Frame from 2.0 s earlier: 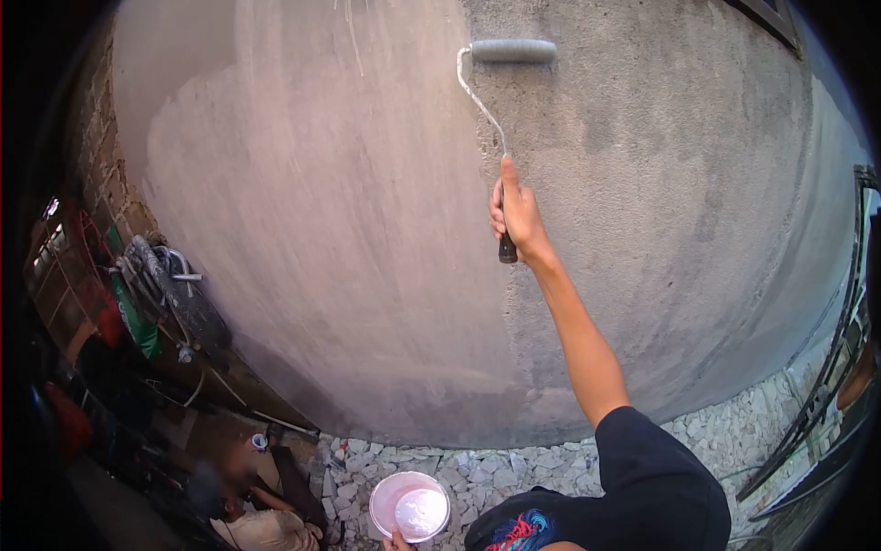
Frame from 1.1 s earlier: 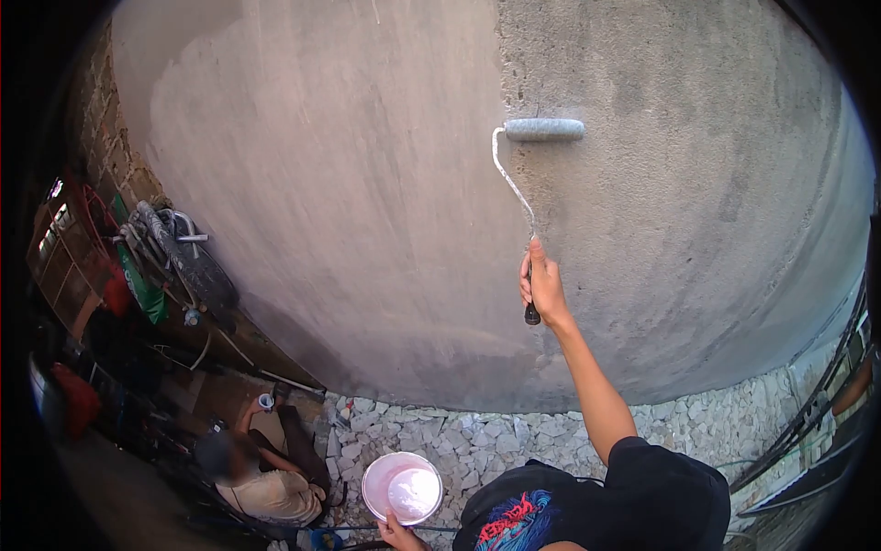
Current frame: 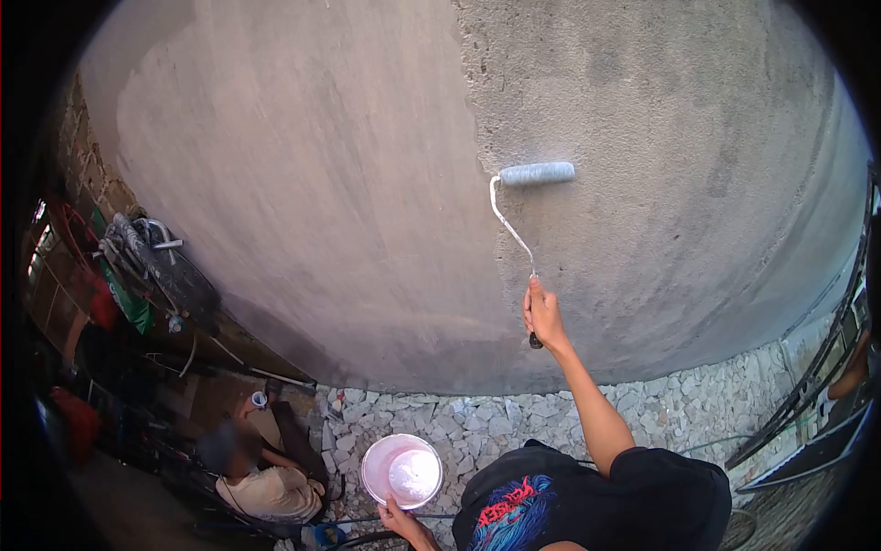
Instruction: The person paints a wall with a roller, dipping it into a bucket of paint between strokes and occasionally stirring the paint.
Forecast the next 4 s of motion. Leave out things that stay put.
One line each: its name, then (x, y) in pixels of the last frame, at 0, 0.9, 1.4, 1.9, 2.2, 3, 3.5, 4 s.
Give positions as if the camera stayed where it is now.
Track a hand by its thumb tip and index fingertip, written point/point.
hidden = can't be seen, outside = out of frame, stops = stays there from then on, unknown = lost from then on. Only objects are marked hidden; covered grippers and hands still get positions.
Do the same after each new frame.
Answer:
paint roller with black handle: (513, 233) (513, 291) (495, 271) (500, 317) (499, 291) (515, 300) (511, 314) (531, 297)
right hand: (536, 281)/(529, 309) (528, 330)/(522, 355) (520, 315)/(519, 344) (516, 351)/(516, 379) (517, 333)/(516, 359) (527, 340)/(525, 368) (522, 351)/(518, 378) (534, 338)/(542, 361)

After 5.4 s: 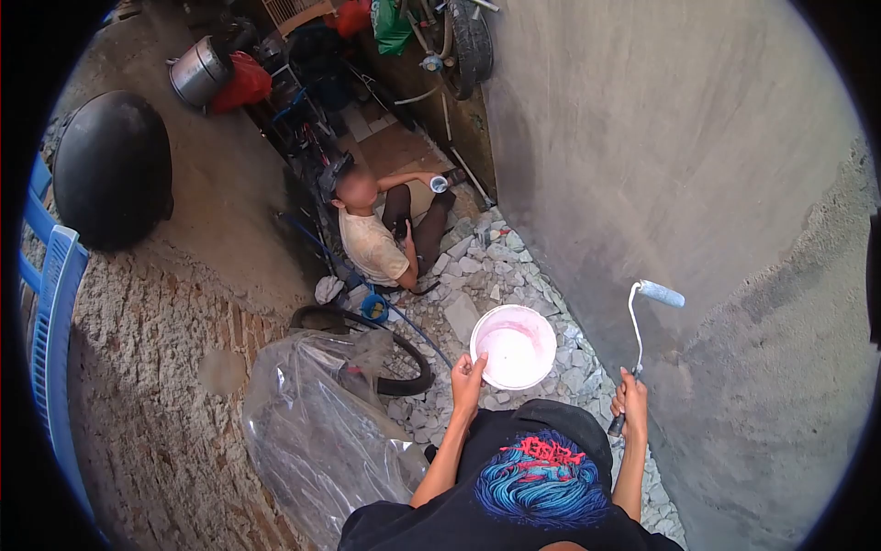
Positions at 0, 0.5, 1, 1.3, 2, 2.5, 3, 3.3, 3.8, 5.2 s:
paint roller with black handle: (636, 331) (621, 330) (631, 344) (634, 355) (646, 383) (675, 431) (732, 467) (770, 481) hidden (803, 450)
small pinkish-white paint bucket: (512, 347) (513, 353) (520, 358) (527, 362) (540, 394) (586, 458) (632, 466) (651, 466) (648, 455) (570, 486)
left hand: (483, 354)/(477, 369) (484, 361)/(479, 376) (491, 365)/(482, 380) (497, 368)/(489, 382) (513, 403)/(504, 420) (557, 468)/(547, 483) (606, 472)/(593, 484) (626, 470)/(612, 482) (623, 455)/(611, 466) (544, 500)/(537, 514)
right hand: (625, 370)/(628, 390) (617, 374)/(620, 393) (623, 385)/(625, 403) (624, 395)/(625, 412) (638, 424)/(637, 437) (665, 469)/(661, 480) (713, 501)/(705, 509) (736, 510)/(730, 514) (809, 494)/(808, 484) (771, 487)/(760, 487)

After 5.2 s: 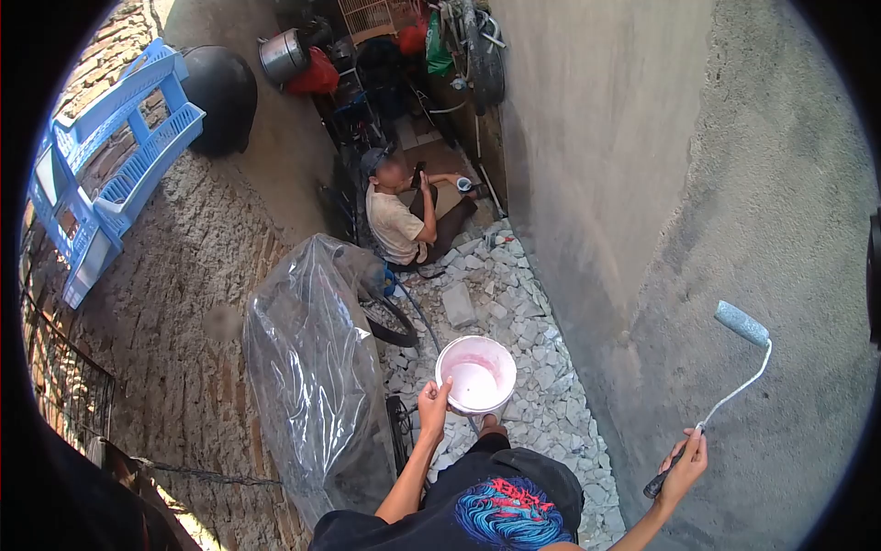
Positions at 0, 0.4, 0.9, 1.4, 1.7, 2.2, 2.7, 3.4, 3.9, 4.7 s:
paint roller with black handle: (739, 390) (751, 409) (747, 410) (742, 408) (740, 408) (732, 405) (730, 404) (724, 403) stops
small pinkish-white paint bucket: (476, 375) (511, 382) (513, 388) (510, 386) stops
left hand: (450, 379)/(442, 395) (482, 384)/(473, 398) (486, 390)/(477, 403) (482, 389)/(473, 402) stops
right hand: (700, 431)/(686, 433) (713, 444)/(698, 445) (708, 446)/(693, 448) (703, 445)/(688, 447) (701, 445)/(686, 447) (695, 443)/(679, 445) (694, 442)/(678, 445) (688, 440)/(674, 444) stops

